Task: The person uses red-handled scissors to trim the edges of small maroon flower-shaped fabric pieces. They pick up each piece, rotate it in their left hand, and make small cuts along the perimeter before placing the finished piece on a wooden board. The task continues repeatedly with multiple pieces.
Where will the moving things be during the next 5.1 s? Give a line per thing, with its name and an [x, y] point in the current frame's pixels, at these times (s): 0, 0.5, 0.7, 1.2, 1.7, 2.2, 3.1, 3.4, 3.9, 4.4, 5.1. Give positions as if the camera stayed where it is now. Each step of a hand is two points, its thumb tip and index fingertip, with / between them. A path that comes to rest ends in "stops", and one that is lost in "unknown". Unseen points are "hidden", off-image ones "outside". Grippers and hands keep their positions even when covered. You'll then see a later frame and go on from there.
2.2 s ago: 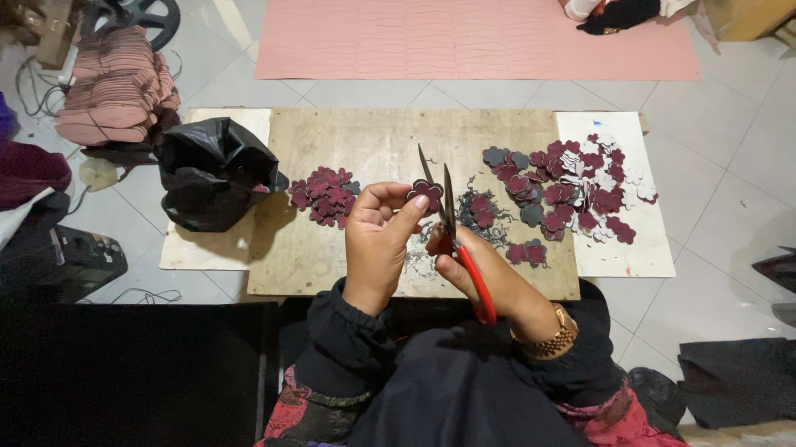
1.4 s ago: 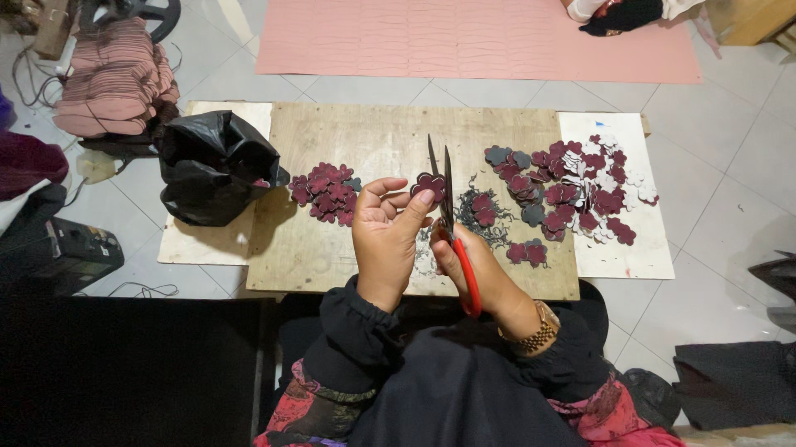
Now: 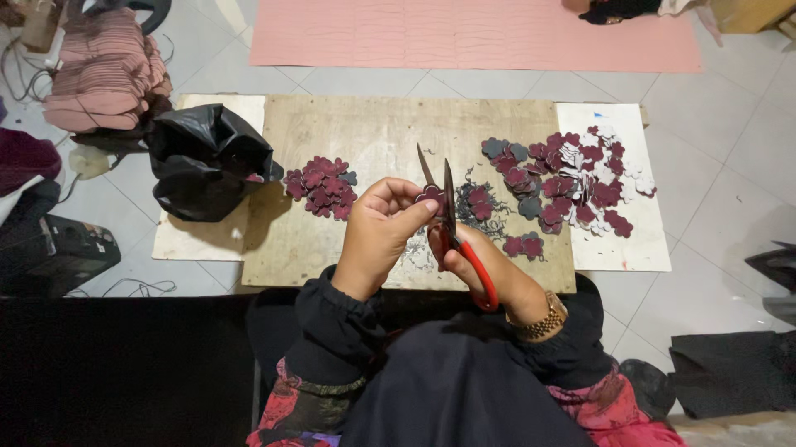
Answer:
maroon flower-shaped fabric piece: [432, 200] [433, 209] [434, 209] [438, 215] [445, 209] [442, 204] [424, 197] [419, 194] [417, 193] [421, 198] [423, 198]
left hand: [428, 204]/[421, 195] [432, 212]/[429, 208] [433, 213]/[431, 209] [435, 216]/[436, 214] [441, 210]/[437, 215] [437, 203]/[438, 203] [419, 195]/[420, 196] [420, 197]/[422, 188] [419, 199]/[419, 184] [419, 199]/[417, 195] [423, 200]/[418, 198]
right hand: [450, 259]/[438, 254] [452, 265]/[438, 258] [453, 264]/[442, 258] [457, 264]/[441, 265] [455, 251]/[437, 253] [455, 246]/[446, 256] [450, 246]/[446, 262] [446, 242]/[445, 261] [435, 252]/[430, 259] [441, 264]/[422, 257] [444, 252]/[427, 253]

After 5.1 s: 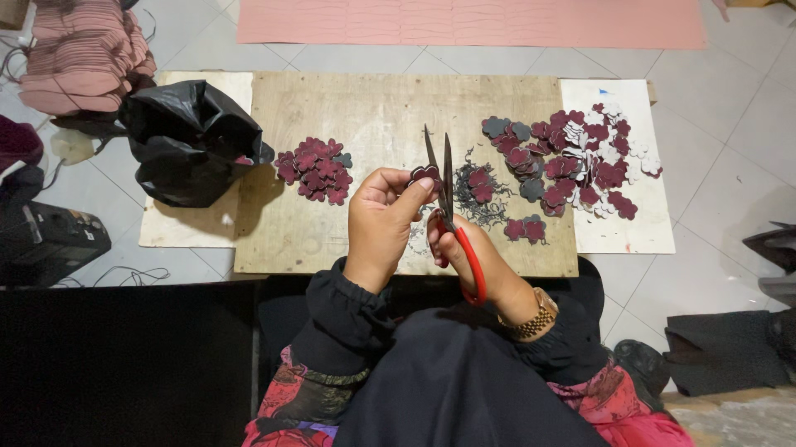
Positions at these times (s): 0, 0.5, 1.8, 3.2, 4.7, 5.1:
maroon flower-shaped fabric piece: [424, 180] [422, 176] [423, 185] [438, 195] [415, 187] [414, 187]
left hand: [424, 183]/[418, 181] [417, 179]/[415, 171] [416, 188]/[394, 159] [433, 197]/[431, 201] [417, 189]/[416, 177] [417, 190]/[416, 179]
right hand: [447, 237]/[429, 239] [447, 236]/[434, 244] [448, 247]/[441, 256] [453, 236]/[441, 245] [444, 244]/[432, 249] [442, 239]/[434, 249]

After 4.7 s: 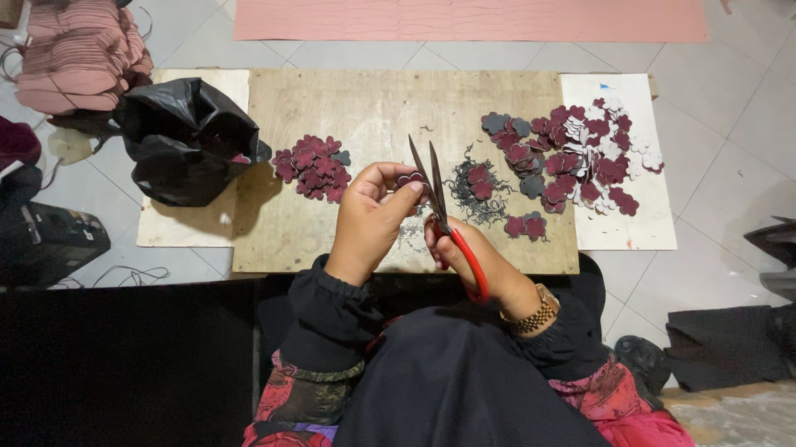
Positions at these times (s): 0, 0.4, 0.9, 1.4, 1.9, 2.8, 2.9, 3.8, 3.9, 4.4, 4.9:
maroon flower-shaped fabric piece: [413, 184] [412, 184] [410, 178] [409, 176] [411, 174] [422, 185] [428, 192] [435, 199] [434, 195] [423, 191] [409, 183]
left hand: [415, 186]/[414, 173] [415, 187]/[414, 175] [415, 184]/[405, 173] [413, 184]/[400, 158] [410, 183]/[392, 153] [420, 194]/[409, 172] [426, 195]/[419, 181] [431, 200]/[425, 200] [428, 195]/[425, 196] [416, 189]/[416, 186] [412, 187]/[413, 176]

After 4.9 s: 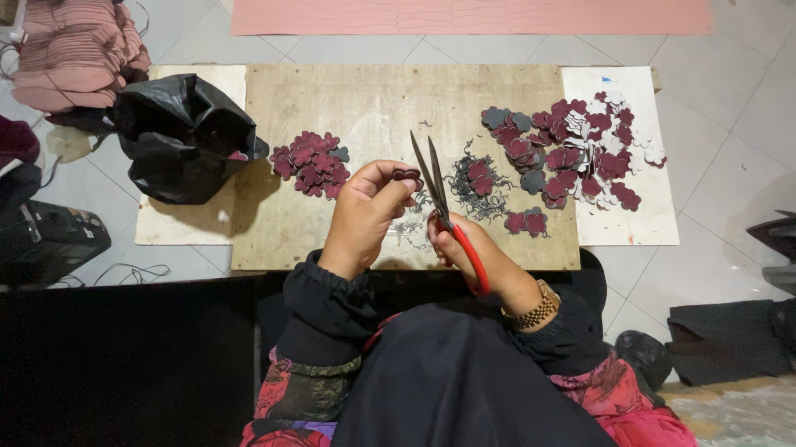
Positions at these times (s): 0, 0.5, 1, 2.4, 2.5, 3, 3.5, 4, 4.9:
maroon flower-shaped fabric piece: [408, 179] [414, 177] [415, 177] [410, 173] [414, 173] [418, 178] [421, 183] [428, 192] [431, 199]
left hand: [411, 182]/[412, 171] [418, 184]/[412, 174] [418, 183]/[411, 175] [410, 178]/[395, 152] [412, 179]/[397, 153] [417, 186]/[402, 159] [416, 189]/[401, 165] [424, 197]/[419, 188] [429, 198]/[426, 196]
right hand: [439, 236]/[433, 243] [435, 236]/[428, 239] [439, 232]/[430, 239] [443, 237]/[436, 248] [447, 242]/[436, 250] [445, 243]/[438, 246] [447, 249]/[438, 243] [452, 252]/[434, 245] [461, 251]/[430, 249]

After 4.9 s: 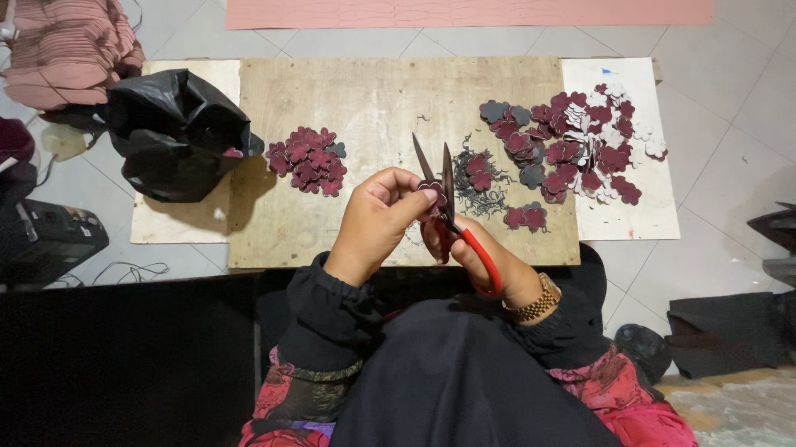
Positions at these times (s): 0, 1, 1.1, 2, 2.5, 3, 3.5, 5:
maroon flower-shaped fabric piece: [432, 195] [434, 190] [431, 190] [421, 189] [415, 184] [404, 174] [398, 166] [408, 179]
left hand: [429, 194]/[426, 192] [428, 190]/[422, 193] [425, 189]/[421, 191] [419, 185]/[422, 180] [408, 176]/[408, 173] [409, 177]/[407, 162] [398, 171]/[397, 161] [408, 183]/[392, 159]
right hand: [462, 248]/[431, 246] [452, 233]/[440, 241] [452, 232]/[440, 241] [445, 231]/[440, 242] [443, 230]/[441, 245] [439, 230]/[441, 246] [437, 230]/[441, 246] [438, 241]/[440, 247]

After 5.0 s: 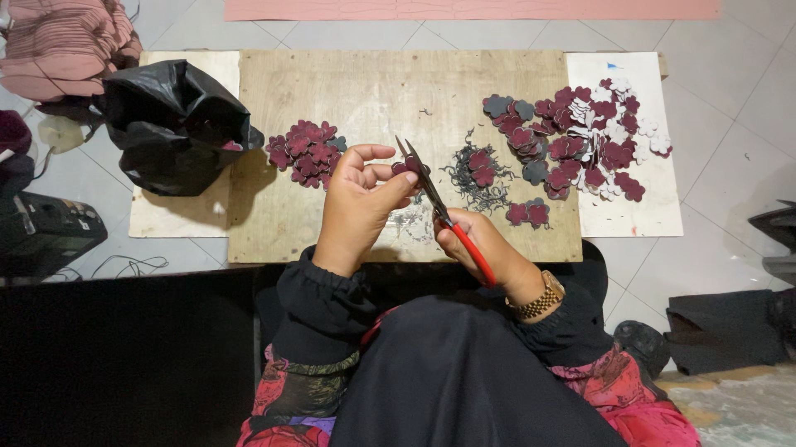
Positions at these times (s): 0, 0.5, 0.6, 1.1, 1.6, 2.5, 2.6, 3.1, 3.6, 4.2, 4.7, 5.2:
red-handled scissors: [442, 211] [443, 212] [443, 212] [446, 213] [449, 212] [448, 207] [448, 207] [449, 205] [448, 205] [453, 200] [445, 210] [445, 209]
maroon flower-shaped fabric piece: [408, 173] [412, 169] [413, 170] [425, 184] [434, 192] [439, 187] [439, 187] [438, 184] [425, 182] [416, 177] [415, 181] [411, 183]
left hand: [409, 177]/[392, 153] [404, 170]/[387, 148] [405, 172]/[386, 150] [424, 187]/[414, 167] [433, 192]/[429, 186] [433, 187]/[431, 190] [433, 185]/[431, 189] [431, 182]/[430, 183] [419, 176]/[420, 175] [409, 172]/[405, 167] [412, 178]/[407, 171] [408, 178]/[403, 171]
right hand: [439, 235]/[441, 242] [455, 235]/[440, 247] [456, 237]/[440, 248] [456, 242]/[428, 238] [462, 244]/[426, 238] [448, 227]/[433, 234] [447, 225]/[433, 232] [449, 223]/[438, 236] [448, 223]/[440, 238] [456, 216]/[446, 236] [445, 231]/[434, 239] [442, 225]/[444, 241]

